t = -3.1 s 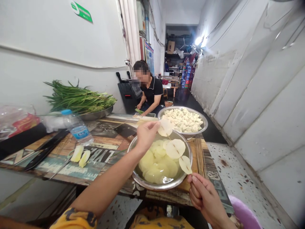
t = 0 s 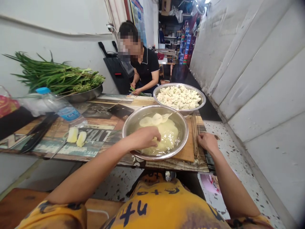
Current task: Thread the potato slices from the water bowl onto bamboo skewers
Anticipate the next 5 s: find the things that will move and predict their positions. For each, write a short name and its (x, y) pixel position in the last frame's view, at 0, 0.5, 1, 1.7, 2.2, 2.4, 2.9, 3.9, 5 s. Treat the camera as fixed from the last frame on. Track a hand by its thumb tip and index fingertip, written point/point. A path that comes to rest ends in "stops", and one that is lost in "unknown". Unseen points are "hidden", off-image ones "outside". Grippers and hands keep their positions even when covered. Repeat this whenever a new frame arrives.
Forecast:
bamboo skewer: (198, 132) (200, 132) (206, 125) (193, 130) (178, 133) (177, 134) (183, 132) (188, 134) (176, 135)
left hand: (157, 144)/(159, 142) (165, 126)/(163, 126) (166, 138)/(169, 135) (170, 130)/(170, 130) (167, 109)/(167, 109) (169, 112)/(167, 113) (166, 118)/(170, 111) (160, 138)/(164, 132) (166, 111)/(160, 112)
right hand: (199, 135)/(199, 141) (201, 136)/(199, 138) (207, 136)/(205, 132) (202, 146)/(197, 142) (190, 155)/(184, 149) (185, 153)/(181, 149) (193, 147)/(188, 148) (196, 149)/(193, 148) (188, 152)/(181, 145)

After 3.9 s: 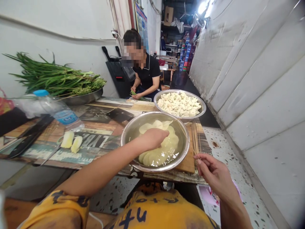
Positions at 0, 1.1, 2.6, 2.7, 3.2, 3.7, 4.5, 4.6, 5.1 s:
bamboo skewer: (189, 144) (176, 145) (178, 140) (177, 140) (178, 141) (179, 139) stops
thin potato slice: hidden (166, 120) (168, 121) (167, 120) (168, 120) (171, 123) (175, 124) (177, 130) (175, 125)
left hand: (159, 146)/(164, 140) (168, 119)/(161, 121) (169, 120)/(164, 120) (168, 119)/(163, 120) (168, 120)/(167, 119) (173, 123)/(167, 124) (174, 124)/(169, 126) (177, 128)/(171, 129) (174, 122)/(170, 124)
right hand: (198, 160)/(194, 159) (189, 164)/(182, 155) (186, 157)/(177, 154) (185, 158)/(178, 153) (186, 157)/(178, 155) (184, 156)/(178, 154) (185, 157)/(179, 153) (185, 155)/(178, 152) (184, 153)/(179, 150)

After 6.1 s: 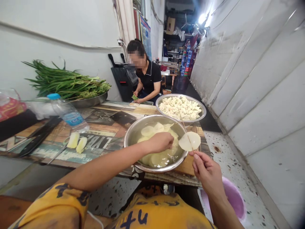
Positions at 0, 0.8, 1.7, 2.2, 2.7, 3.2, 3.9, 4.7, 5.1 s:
bamboo skewer: (187, 134) (178, 145) (178, 142) (180, 142) (179, 142) (181, 142) (180, 141) (181, 139) (180, 135)
thin potato slice: (190, 141) (182, 153) (181, 149) (184, 149) (183, 150) (187, 149) (185, 150) (185, 146) (182, 142)
thin potato slice: hidden (163, 116) (168, 119) (168, 119) (167, 119) (166, 117) (167, 120) (171, 120) (173, 123)
left hand: (171, 146)/(171, 145) (164, 113)/(159, 114) (166, 116)/(162, 117) (170, 119)/(167, 119) (168, 118)/(164, 119) (165, 118)/(166, 117) (164, 119)/(166, 117) (172, 120)/(170, 123) (174, 123)/(171, 125)
right hand: (193, 155)/(188, 152) (190, 167)/(184, 163) (187, 163)/(182, 160) (192, 162)/(185, 161) (190, 165)/(186, 160) (194, 162)/(189, 165) (192, 160)/(186, 160) (192, 159)/(188, 156) (190, 155)/(185, 151)

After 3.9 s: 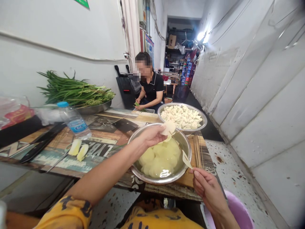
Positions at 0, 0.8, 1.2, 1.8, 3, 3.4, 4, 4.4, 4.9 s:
bamboo skewer: (181, 151) (183, 148) (181, 145) (192, 138) (192, 144) (190, 143) (195, 146) (189, 149) (181, 151)
thin potato slice: (187, 160) (187, 156) (184, 151) (194, 145) (195, 151) (192, 151) (197, 153) (193, 156) (187, 160)
thin potato slice: (169, 128) (173, 130) (175, 132) (188, 129) (188, 135) (186, 136) (190, 137) (184, 140) (178, 145)
thin potato slice: hidden hidden hidden hidden hidden hidden hidden (168, 133) (165, 127)
left hand: (165, 128)/(167, 126) (174, 130)/(171, 132) (176, 132)/(173, 134) (176, 148)/(177, 147) (174, 156)/(176, 152) (175, 154)/(175, 148) unknown
right hand: (194, 172)/(188, 171) (194, 170)/(190, 167) (191, 165)/(186, 161) (200, 161)/(196, 157) (201, 167)/(197, 164) (199, 167)/(195, 164) (204, 170)/(199, 166) (200, 171)/(196, 168) (197, 174)/(193, 171)

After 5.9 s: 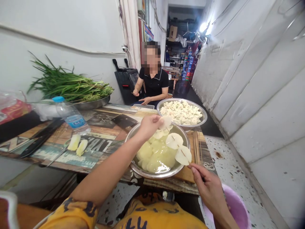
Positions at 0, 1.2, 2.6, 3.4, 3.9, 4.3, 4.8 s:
bamboo skewer: (178, 147) (179, 149) (180, 142) (180, 144) (179, 141) (160, 135) (161, 137)
thin potato slice: (183, 155) (184, 156) (185, 150) (185, 152) (186, 148) (163, 135) (163, 136)
thin potato slice: (174, 141) (175, 141) (176, 136) (176, 137) (175, 136) (152, 135) (153, 137)
thin potato slice: (165, 123) (167, 124) (171, 126) (171, 126) (169, 125) (142, 135) (143, 136)
left hand: (166, 121)/(164, 122) (164, 123)/(166, 121) (172, 124)/(170, 125) (171, 123)/(168, 125) (167, 123)/(165, 125) (145, 117)/(147, 122) (169, 165)/(171, 160)
right hand: (194, 169)/(188, 166) (193, 170)/(188, 166) (193, 164)/(188, 161) (193, 165)/(188, 165) (195, 158)/(190, 162) (175, 133)/(174, 132) (197, 148)/(200, 151)

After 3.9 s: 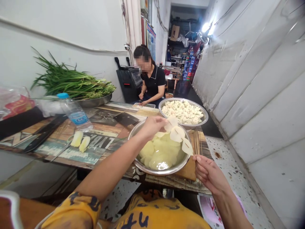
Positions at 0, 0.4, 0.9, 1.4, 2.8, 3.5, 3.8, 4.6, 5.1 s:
bamboo skewer: (182, 139) (163, 133) (164, 134) (164, 134) (164, 134) (164, 134) hidden hidden hidden
bamboo skewer: hidden hidden hidden (201, 142) (219, 131) (219, 134) (213, 136) (180, 148) (181, 147)
thin potato slice: (187, 147) (165, 133) (165, 134) hidden hidden hidden hidden hidden hidden
thin potato slice: (177, 134) (154, 133) (155, 135) hidden hidden hidden hidden hidden hidden
thin potato slice: (171, 124) (145, 133) (146, 134) hidden hidden hidden hidden hidden hidden
thin potato slice: hidden hidden hidden hidden hidden hidden (181, 138) (168, 123) (171, 125)
left hand: (169, 121)/(168, 123) (149, 115)/(151, 120) (171, 163)/(173, 158) (165, 157)/(167, 153) (158, 149)/(160, 145) (174, 147)/(177, 147) (179, 139)/(177, 143) (172, 123)/(170, 123) (173, 126)/(170, 128)
right hand: (197, 156)/(191, 160) (177, 131)/(176, 131) (197, 148)/(200, 150) (200, 147)/(200, 148) (205, 147)/(204, 146) (205, 156)/(203, 155) (206, 161)/(205, 162) (191, 171)/(185, 159) (191, 171)/(186, 160)

